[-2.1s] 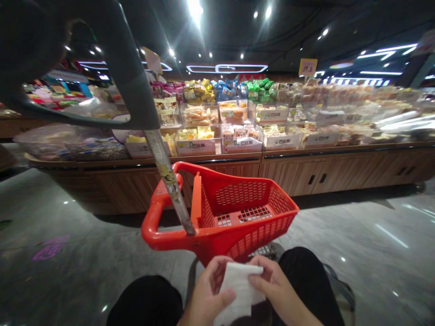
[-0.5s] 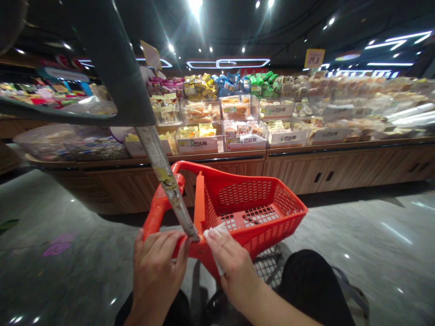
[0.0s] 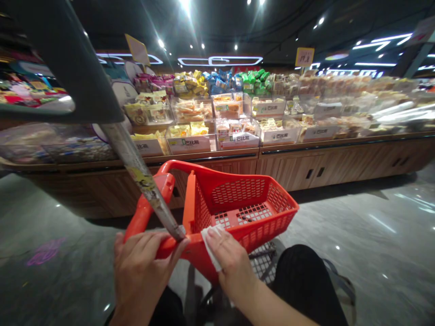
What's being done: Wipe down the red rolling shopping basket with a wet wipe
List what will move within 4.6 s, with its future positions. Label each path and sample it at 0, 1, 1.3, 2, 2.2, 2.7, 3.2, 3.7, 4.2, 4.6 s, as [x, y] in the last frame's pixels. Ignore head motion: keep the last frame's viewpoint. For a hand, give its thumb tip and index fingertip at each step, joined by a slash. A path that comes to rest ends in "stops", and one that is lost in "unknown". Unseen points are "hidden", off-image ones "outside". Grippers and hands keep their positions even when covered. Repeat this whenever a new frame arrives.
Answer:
red rolling shopping basket: [223, 210] [224, 211] [224, 207] [220, 208] [217, 209] [216, 211] [215, 211] [215, 208] [214, 208] [211, 207]
white wet wipe: [212, 244] [223, 239] [221, 231] [221, 228] [244, 225] [248, 226] [243, 226] [236, 225] [275, 224] [258, 228]
left hand: [184, 243]/[170, 240] [168, 240]/[157, 234] [204, 255]/[209, 245] [205, 233]/[202, 229] [204, 233]/[201, 229] [200, 231]/[196, 228] [199, 231]/[196, 228] [199, 232]/[196, 229] [199, 232]/[196, 226] [242, 230]/[238, 227]
right hand: [227, 263]/[207, 235] [224, 260]/[214, 231] [225, 241]/[213, 230] [225, 242]/[214, 227] [249, 239]/[237, 222] [258, 238]/[245, 223] [252, 239]/[239, 223] [241, 240]/[230, 223] [277, 228]/[271, 218] [263, 233]/[254, 222]

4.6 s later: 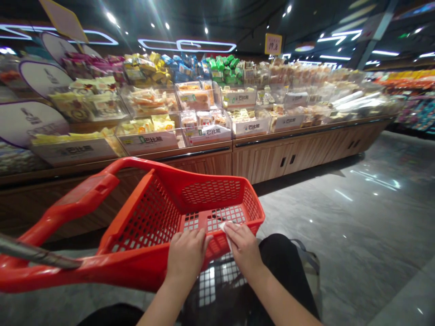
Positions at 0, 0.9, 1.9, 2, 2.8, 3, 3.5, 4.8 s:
red rolling shopping basket: [173, 216] [168, 216] [162, 218] [161, 218] [157, 220] [155, 222] [152, 224] [150, 228]
white wet wipe: [226, 230] [254, 228] [241, 238] [241, 239] [255, 231] [246, 243] [243, 237] [242, 223]
left hand: [208, 236]/[205, 232] [200, 237]/[196, 236] [183, 247]/[180, 243] [181, 248]/[178, 243] [195, 253]/[192, 242] [218, 248]/[216, 243] [219, 248]/[211, 255] [218, 265]/[205, 268]
right hand: [232, 234]/[222, 224] [256, 233]/[247, 223] [246, 246]/[236, 237] [247, 245]/[238, 237] [260, 233]/[249, 222] [247, 247]/[239, 243] [240, 241]/[233, 240] [241, 227]/[234, 225]

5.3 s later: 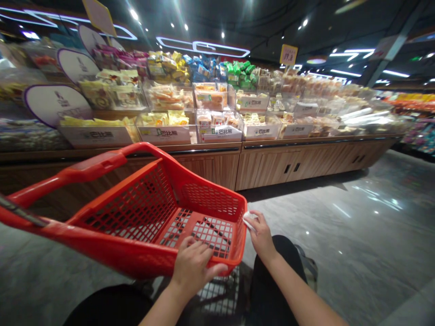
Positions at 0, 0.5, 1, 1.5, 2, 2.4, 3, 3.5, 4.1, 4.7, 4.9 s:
red rolling shopping basket: [165, 214] [167, 215] [168, 214] [171, 214] [178, 213] [182, 210] [181, 209] [181, 211] stops
white wet wipe: [249, 219] [248, 228] [244, 236] [241, 255] [252, 225] [238, 255] [234, 256] [239, 255] [248, 244] [244, 241] [239, 249]
left hand: [226, 262]/[210, 263] [226, 269]/[210, 268] [223, 270]/[206, 270] [219, 284]/[201, 278] [215, 286]/[197, 276] [229, 277]/[223, 282] [224, 279]/[217, 290] [218, 292]/[212, 303] [214, 297]/[205, 306] [197, 298]/[188, 309] [192, 298]/[186, 309]
right hand: [252, 227]/[242, 220] [258, 241]/[245, 229] [256, 247]/[241, 237] [256, 264]/[239, 257] [263, 235]/[248, 224] [249, 267]/[233, 254] [247, 265]/[233, 256] [254, 264]/[239, 255] [260, 254]/[247, 246] [259, 254]/[243, 246] [252, 261]/[237, 253]

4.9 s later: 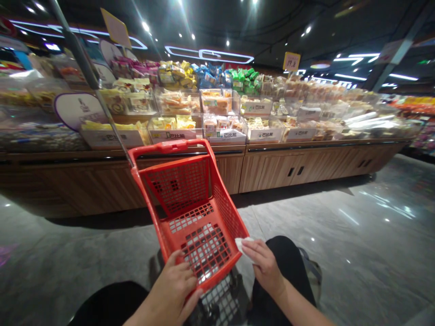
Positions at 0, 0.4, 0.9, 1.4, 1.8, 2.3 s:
white wet wipe: [243, 245] [250, 233] [246, 230] [261, 229] [238, 250] [234, 237]
left hand: [199, 288]/[193, 298] [226, 263]/[226, 252] [225, 271]/[221, 279] [216, 279]/[211, 289] [211, 279]/[205, 288] [207, 278]/[201, 287]
right hand: [255, 257]/[240, 248] [253, 239]/[247, 230] [246, 234]/[241, 229] [260, 229]/[257, 226] [242, 256]/[238, 260] [237, 238]/[233, 244]

